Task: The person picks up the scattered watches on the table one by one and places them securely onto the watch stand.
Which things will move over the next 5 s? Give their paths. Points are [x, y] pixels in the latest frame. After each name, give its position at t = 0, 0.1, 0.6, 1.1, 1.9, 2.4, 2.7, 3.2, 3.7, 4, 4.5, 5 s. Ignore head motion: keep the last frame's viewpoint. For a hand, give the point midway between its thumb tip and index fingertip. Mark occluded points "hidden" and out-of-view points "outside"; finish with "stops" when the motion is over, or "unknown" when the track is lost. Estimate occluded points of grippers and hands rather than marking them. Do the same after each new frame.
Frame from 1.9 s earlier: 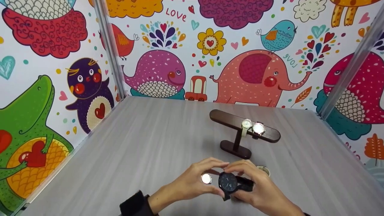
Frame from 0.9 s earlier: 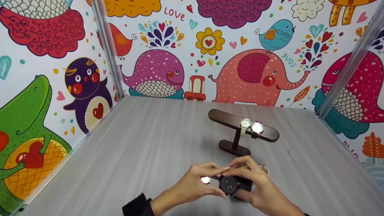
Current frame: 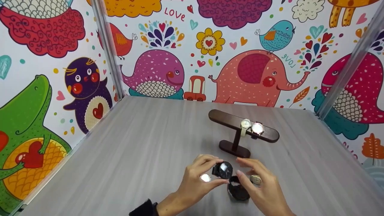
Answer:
black watch with dark blue dial: [224, 170] [224, 167] [231, 170] [235, 169] [263, 162] [293, 153] [289, 147] [282, 136] [278, 134] [275, 134] [274, 134] [271, 132]
left hand: [226, 174] [226, 172] [230, 172] [233, 172] [225, 165] [210, 137] [208, 126] [215, 116] [220, 120] stops
right hand: [235, 169] [234, 170] [227, 176] [228, 172] [262, 165] [292, 157] [289, 153] [280, 141] [276, 138] [274, 138] [273, 138] [270, 137]

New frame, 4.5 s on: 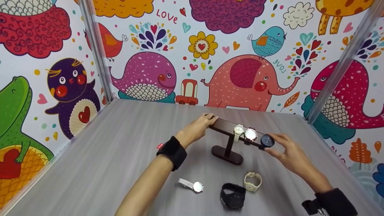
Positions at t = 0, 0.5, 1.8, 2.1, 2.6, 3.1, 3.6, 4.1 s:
left hand: [212, 125] [211, 125] [204, 134] [206, 145] [223, 170] [214, 183] [196, 191] [192, 192]
right hand: [265, 144] [263, 143] [255, 142] [245, 149] [237, 166] [219, 185] [209, 197] [207, 196]

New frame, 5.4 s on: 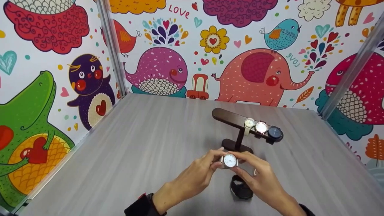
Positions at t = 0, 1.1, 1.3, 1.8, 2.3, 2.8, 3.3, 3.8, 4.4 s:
white-strap watch with silver case: [230, 160] [236, 169] [235, 169] [227, 154] [209, 131] [204, 113] [207, 108] [215, 108] [217, 111]
left hand: [224, 163] [239, 172] [239, 173] [231, 159] [212, 135] [206, 117] [209, 111] [217, 110] [216, 115]
right hand: [230, 164] [238, 166] [238, 166] [246, 158] [272, 141] [276, 139] stops

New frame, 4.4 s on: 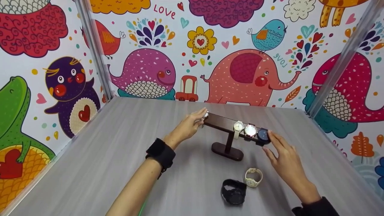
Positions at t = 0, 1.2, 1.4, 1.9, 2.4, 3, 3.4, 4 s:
white-strap watch with silver case: [206, 115] [217, 119] [217, 119] [223, 120] [226, 122] stops
left hand: [205, 118] [219, 122] [219, 123] [225, 124] [230, 126] [233, 127] stops

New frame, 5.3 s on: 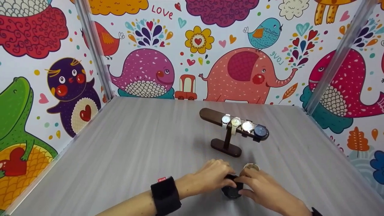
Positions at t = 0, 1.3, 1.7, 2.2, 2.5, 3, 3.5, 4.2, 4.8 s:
chunky all-black watch: [232, 188] [228, 165] [230, 160] [232, 159] [231, 160] [206, 140] [190, 117] [203, 112] [208, 114]
left hand: [235, 183] [223, 167] [224, 163] [229, 163] [232, 163] [208, 142] [191, 121] [204, 118] [209, 119]
right hand: [236, 190] [233, 169] [232, 166] [235, 165] [233, 164] [252, 143] [262, 136] [263, 138] [264, 139]

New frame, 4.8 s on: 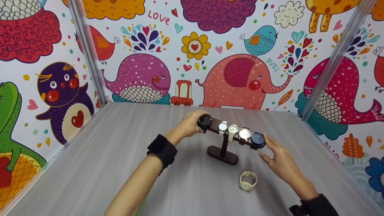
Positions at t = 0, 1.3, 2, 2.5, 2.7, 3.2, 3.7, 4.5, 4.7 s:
chunky all-black watch: [205, 122] [212, 125] stops
left hand: [206, 126] [213, 128] [213, 127] [215, 124] [224, 131] [245, 173] [240, 193] [240, 197] [241, 190]
right hand: [261, 147] [262, 147] [263, 148] [265, 147] [265, 149] [250, 173] [245, 187] stops

